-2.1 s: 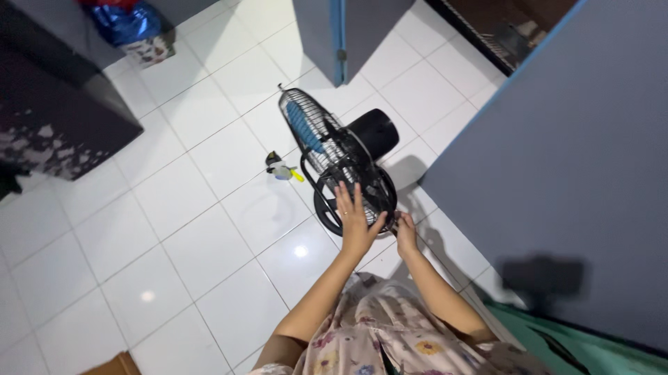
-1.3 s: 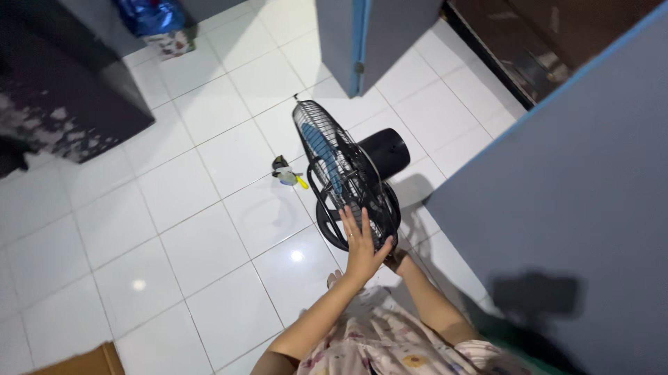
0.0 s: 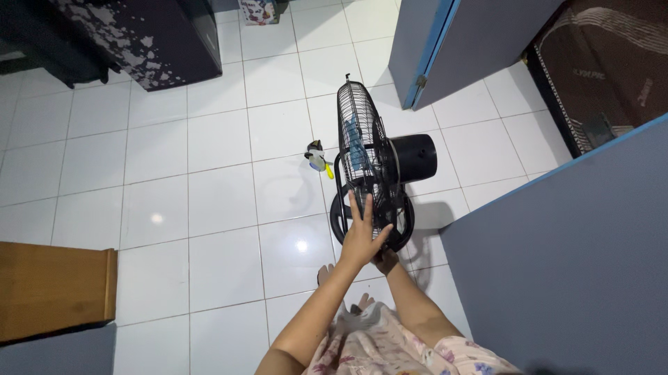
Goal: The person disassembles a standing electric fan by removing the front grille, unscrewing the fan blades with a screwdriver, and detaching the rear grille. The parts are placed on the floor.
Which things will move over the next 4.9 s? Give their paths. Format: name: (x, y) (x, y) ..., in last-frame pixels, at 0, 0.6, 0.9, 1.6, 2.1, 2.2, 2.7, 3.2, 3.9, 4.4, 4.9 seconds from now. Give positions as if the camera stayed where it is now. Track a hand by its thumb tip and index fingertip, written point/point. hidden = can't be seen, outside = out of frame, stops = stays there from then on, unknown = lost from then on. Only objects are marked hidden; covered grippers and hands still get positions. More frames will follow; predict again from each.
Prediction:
left hand: (390, 227)/(367, 192) (390, 232)/(362, 194) (384, 236)/(357, 195) (346, 221)/(349, 190) (332, 214)/(339, 198) (332, 208)/(338, 195) (338, 188)/(339, 184) (337, 161)/(343, 171) (336, 137)/(345, 160) (327, 123)/(339, 120) (343, 142)/(360, 124)
right hand: (367, 237)/(364, 225) (378, 241)/(371, 236) (372, 241)/(364, 236) (373, 231)/(366, 230) (374, 242)/(369, 230) (377, 244)/(369, 234) (386, 235)/(378, 221) (390, 223)/(375, 215) (365, 212)/(368, 203) (359, 204)/(364, 192) (357, 174)/(367, 158)

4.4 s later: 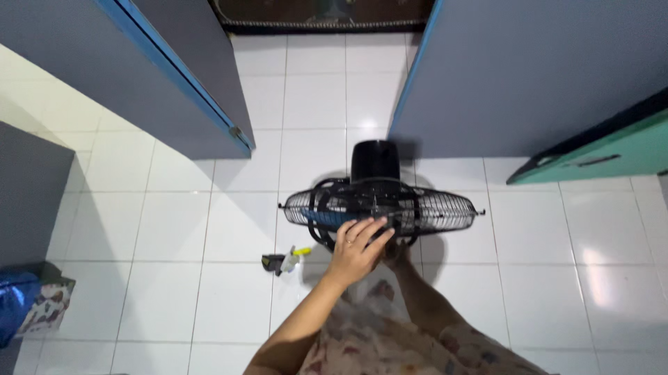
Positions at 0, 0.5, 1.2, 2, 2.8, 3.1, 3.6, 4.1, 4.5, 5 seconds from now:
round black wire front grille: (378, 219) (383, 219) (382, 210) (385, 205) (384, 201) (382, 199) (382, 202) (380, 204) (381, 218) (380, 235)
left hand: (381, 245)/(391, 230) (389, 231)/(386, 207) (393, 225)/(385, 204) (391, 218)/(387, 209) (396, 212)/(388, 217) (393, 210)/(387, 213) (392, 213)/(387, 202) (385, 207)/(385, 196) (391, 210)/(392, 200) (386, 227)/(386, 217)
right hand: (404, 227)/(387, 220) (384, 223)/(366, 209) unknown

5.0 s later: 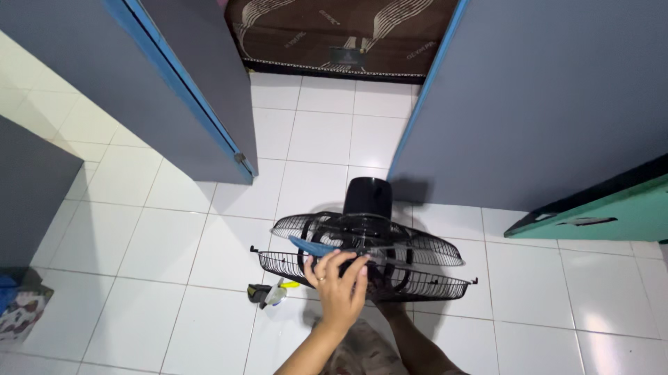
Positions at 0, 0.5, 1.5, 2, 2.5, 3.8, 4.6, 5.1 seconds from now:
round black wire front grille: (361, 278) (357, 316) outside outside outside outside outside (196, 359)
left hand: (364, 269)/(365, 259) (333, 321)/(334, 312) outside outside outside outside outside outside
right hand: (366, 281)/(365, 264) (375, 323)/(377, 300) (385, 311)/(363, 312) (360, 306)/(336, 302) (313, 331)/(288, 319) (246, 374)/(241, 364) (235, 373)/(235, 360) (235, 366)/(237, 353)

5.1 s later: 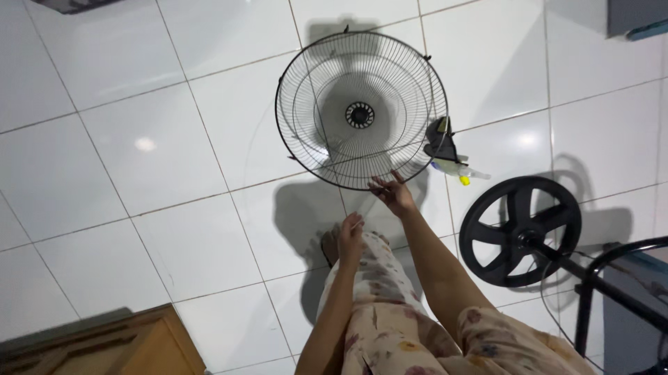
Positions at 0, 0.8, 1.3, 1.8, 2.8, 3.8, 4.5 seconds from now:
yellow-handled screwdriver: (463, 178) (463, 178) (463, 178) (463, 178) (463, 178) (461, 174) (458, 201)
left hand: (359, 226)/(357, 214) (370, 222)/(368, 211) (376, 217)/(376, 207) (379, 212)/(381, 204) (433, 239)/(434, 233) (460, 224)/(461, 220) (451, 238)/(452, 233)
right hand: (386, 183)/(391, 168) (375, 173)/(384, 163) (378, 167)/(382, 164) (377, 170)/(380, 166) (438, 194)/(454, 188) (449, 188)/(455, 172) (437, 207)/(447, 202)

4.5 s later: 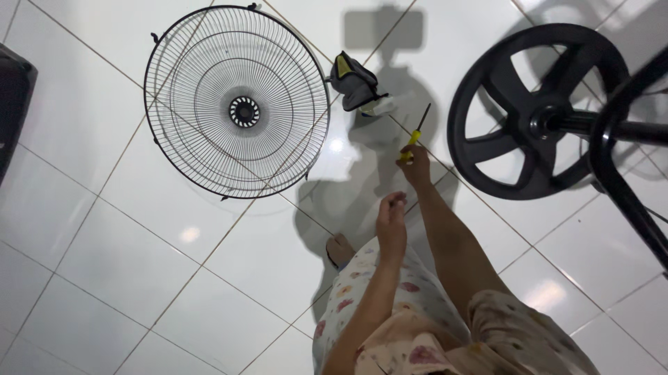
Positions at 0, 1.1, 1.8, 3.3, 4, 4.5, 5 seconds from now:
yellow-handled screwdriver: (413, 139) (400, 316) outside hidden hidden hidden hidden
left hand: (399, 203)/(401, 195) (383, 286)/(384, 264) outside unknown
right hand: (395, 161)/(403, 147) (395, 368)/(394, 345) outside unknown

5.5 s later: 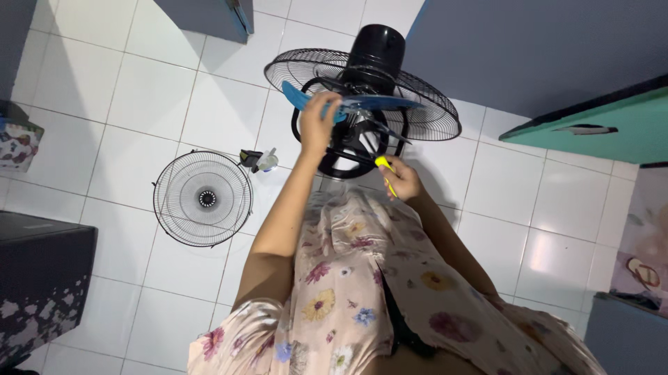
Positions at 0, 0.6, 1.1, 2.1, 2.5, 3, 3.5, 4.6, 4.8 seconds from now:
yellow-handled screwdriver: (382, 164) (379, 168) (386, 153) (382, 151) (388, 153) (389, 150) (406, 139) (401, 150) (402, 151)
left hand: (339, 103)/(335, 99) (383, 141)/(399, 124) (367, 128)/(371, 116) (356, 118)/(366, 98) (388, 130)/(397, 117) (354, 125)/(356, 115) (351, 117)/(346, 108) (361, 123)/(355, 110) (357, 124)/(347, 113)
right hand: (381, 168)/(380, 159) (373, 171)/(370, 166) (386, 160)/(381, 150) (386, 158)/(378, 148) (386, 160)/(380, 149) (391, 157)/(387, 145) (407, 147)/(402, 138) (402, 158)/(397, 143) (404, 159)/(398, 146)

